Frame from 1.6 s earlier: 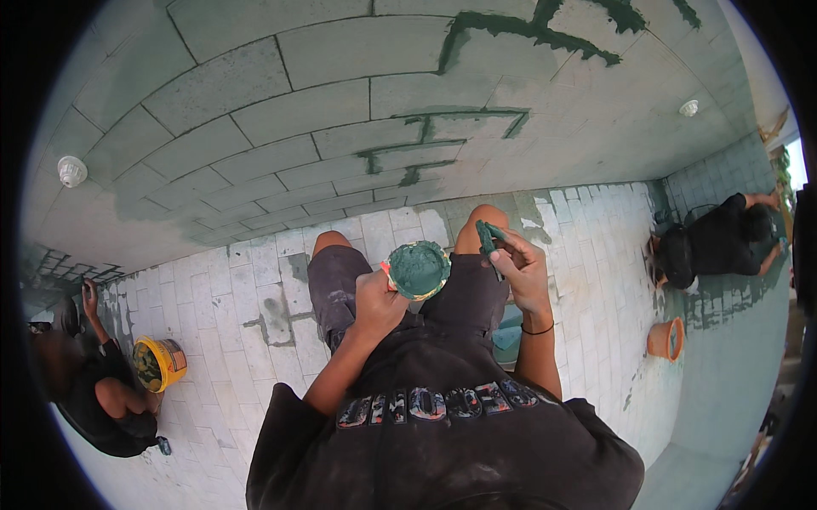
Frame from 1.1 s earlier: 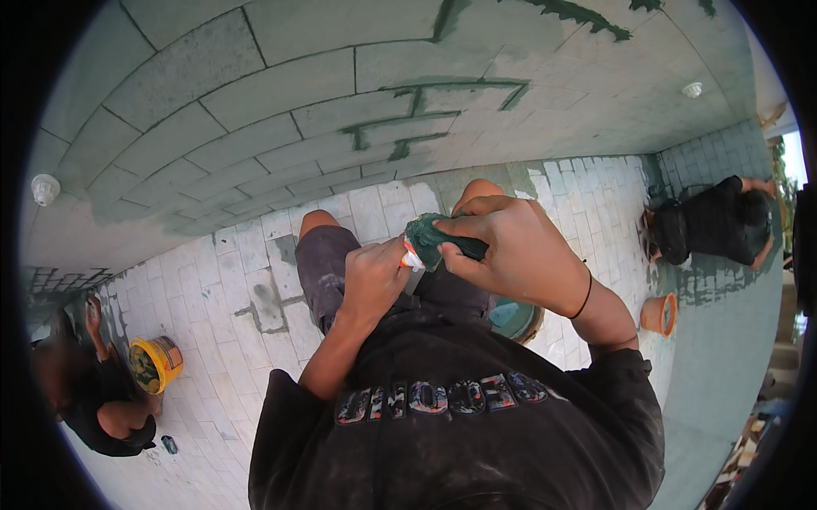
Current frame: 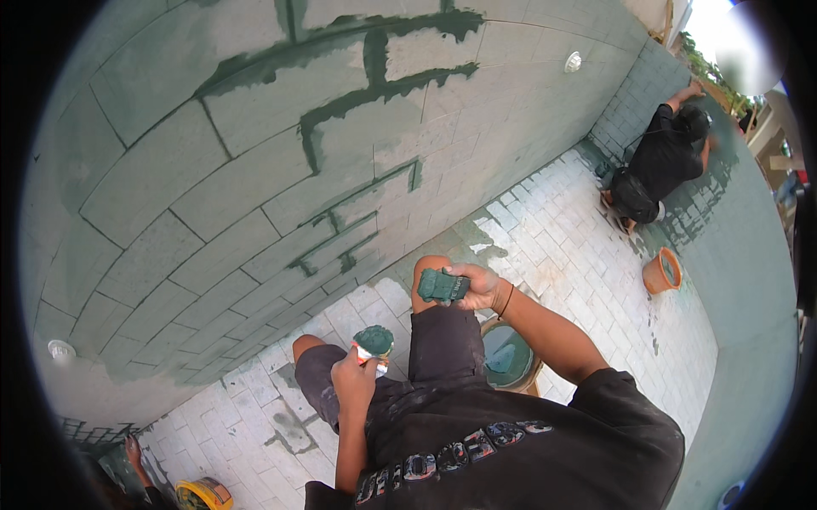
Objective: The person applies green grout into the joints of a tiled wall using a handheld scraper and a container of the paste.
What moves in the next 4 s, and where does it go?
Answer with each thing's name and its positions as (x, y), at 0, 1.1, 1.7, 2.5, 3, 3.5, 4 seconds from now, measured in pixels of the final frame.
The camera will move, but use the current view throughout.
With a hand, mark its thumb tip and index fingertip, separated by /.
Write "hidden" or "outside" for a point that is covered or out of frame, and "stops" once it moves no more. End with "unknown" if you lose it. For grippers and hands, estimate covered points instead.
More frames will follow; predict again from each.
dark rubber grout scraper: (443, 286) (464, 224) (351, 187) (364, 180) (355, 173) (373, 168) (389, 166)
small container of green grout: (374, 347) (245, 357) (289, 446) (293, 444) (303, 455) (307, 452) (310, 444)
left hand: (372, 357)/(361, 350) (257, 354)/(242, 348) (298, 426)/(276, 420) (297, 443)/(282, 435) (310, 444)/(289, 437) (311, 445)/(291, 438) (313, 438)/(294, 433)
right hand: (444, 268)/(427, 283) (470, 226)/(468, 209) (341, 197)/(353, 168) (351, 187)/(364, 162) (342, 183)/(349, 162) (361, 176)/(369, 156) (378, 173)/(387, 155)

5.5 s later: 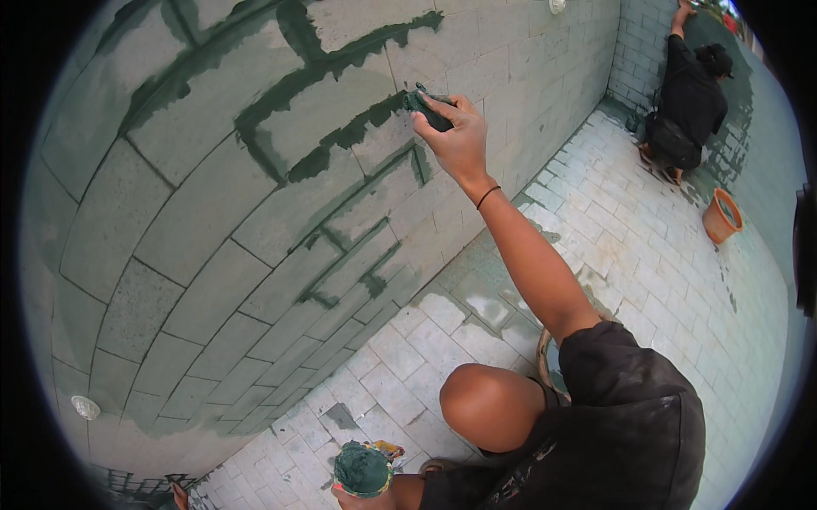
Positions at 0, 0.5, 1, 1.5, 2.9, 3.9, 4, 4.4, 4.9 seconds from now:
dark rubber grout scraper: (430, 108) (431, 117) (438, 99) (453, 86) (466, 85) (476, 74) (467, 76) (472, 74) (479, 74)
small container of green grout: (363, 469) (363, 464) (366, 461) (371, 461) (373, 455) (373, 452) (371, 451) (375, 449) (379, 445)
left hand: (376, 462)/(333, 476) (378, 458)/(340, 475) (380, 456)/(344, 473) (382, 455)/(347, 471) (374, 454)/(349, 468) (374, 454)/(354, 469) (374, 454)/(354, 469) (377, 455)/(356, 468) (378, 452)/(357, 462)
right hand: (416, 118)/(422, 99) (421, 124)/(427, 105) (424, 109)/(431, 91) (440, 90)/(451, 77) (449, 89)/(455, 72) (466, 81)/(468, 67) (458, 82)/(462, 67) (480, 60)/(466, 63) (490, 60)/(475, 65)

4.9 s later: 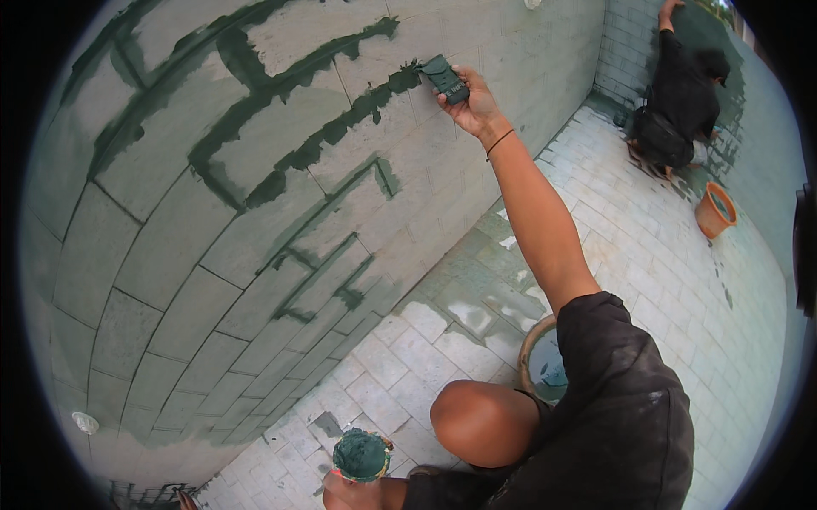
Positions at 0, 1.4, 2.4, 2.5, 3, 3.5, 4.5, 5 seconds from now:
dark rubber grout scraper: (446, 79) (457, 81) (440, 81) (447, 89) (449, 74) (419, 89) (345, 141) (309, 172)
small container of green grout: (361, 455) hidden (369, 453) (371, 453) (381, 466) (361, 492) outside outside
right hand: (456, 64)/(441, 70) (447, 86)/(452, 70) (428, 87)/(437, 72) (442, 89)/(449, 77) (442, 60)/(443, 73) (410, 71)/(416, 85) (333, 122)/(342, 136) (297, 155)/(308, 171)

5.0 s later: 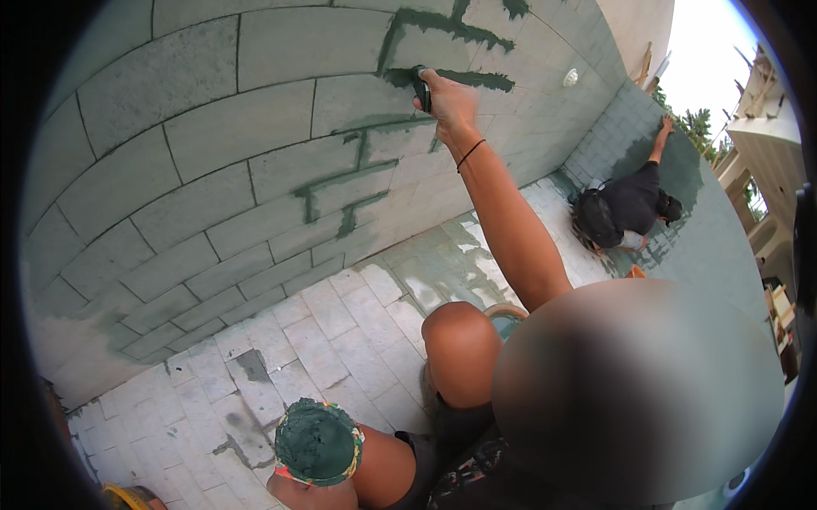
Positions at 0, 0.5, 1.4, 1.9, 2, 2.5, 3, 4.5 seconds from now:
dark rubber grout scraper: (421, 88) (382, 100) (490, 48) (485, 50) (488, 52) (482, 57) (489, 70) (485, 50)
small container of green grout: (318, 442) (308, 423) (247, 416) (257, 406) (255, 412) (253, 408) (262, 409) (262, 415)
left hand: (334, 446)/(312, 439) (330, 422)/(308, 416) (268, 425)/(262, 421) (275, 409)/(272, 400) (272, 415)/(268, 407) (266, 418)/(258, 415) (272, 412)/(264, 415) (274, 408)/(265, 417)
right hand: (422, 72)/(422, 86) (385, 82)/(377, 94) (487, 58)/(482, 42) (483, 62)/(477, 47) (487, 63)/(482, 47) (480, 72)/(477, 55) (482, 80)/(479, 64) (477, 50)/(482, 41)

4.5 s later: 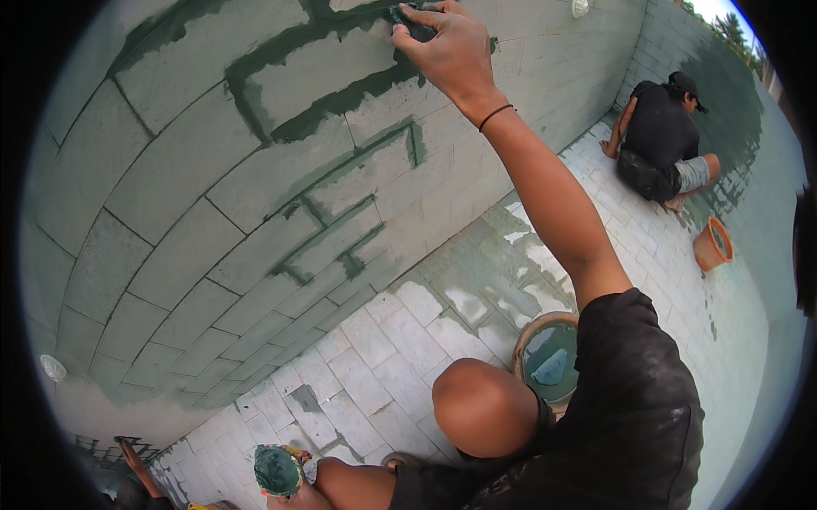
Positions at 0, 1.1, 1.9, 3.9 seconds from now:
dark rubber grout scraper: (414, 23) (463, 156) (469, 65) (468, 79)
small container of green grout: (278, 470) (271, 493) hidden (274, 488)
left hand: (286, 466)/(283, 471) (275, 454)/(266, 459) (266, 445)/(254, 451) (269, 445)/(250, 448)
right hand: (399, 30)/(406, 12) (467, 152)/(457, 145) (465, 78)/(461, 55) (459, 86)/(465, 70)

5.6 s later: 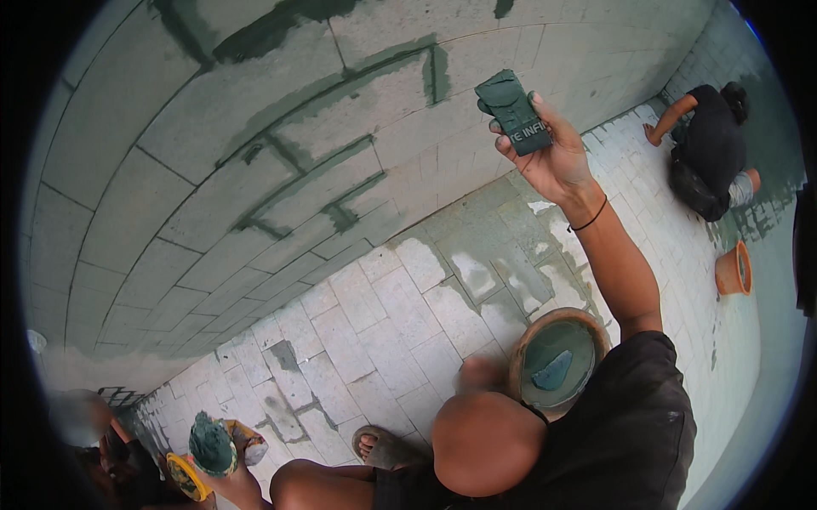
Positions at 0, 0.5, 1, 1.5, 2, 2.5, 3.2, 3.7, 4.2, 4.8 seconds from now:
dark rubber grout scraper: (513, 112) (345, 316) (335, 349) (352, 358) (343, 350) (359, 349) (405, 349) (463, 238) (537, 23) outside
small container of green grout: (217, 445) (347, 341) (330, 343) (316, 345) (344, 349) (360, 350) (379, 354) (371, 363) (358, 371) (363, 364)
left hand: (236, 423)/(207, 416) (354, 356)/(342, 346) (338, 363)/(323, 356) (326, 360)/(316, 355) (344, 370)/(329, 360) (362, 372)/(344, 360) (365, 376)/(362, 370) (370, 378)/(357, 375) (364, 382)/(353, 383) (368, 376)/(356, 376)
right hand: (540, 95)/(500, 98) (363, 338)/(342, 296) (348, 372)/(332, 349) (367, 376)/(352, 357) (351, 358)/(329, 342) (359, 359)/(360, 345) (386, 330)/(399, 344) (484, 232)/(456, 228) (537, 46)/(532, 13) (534, 17)/outside

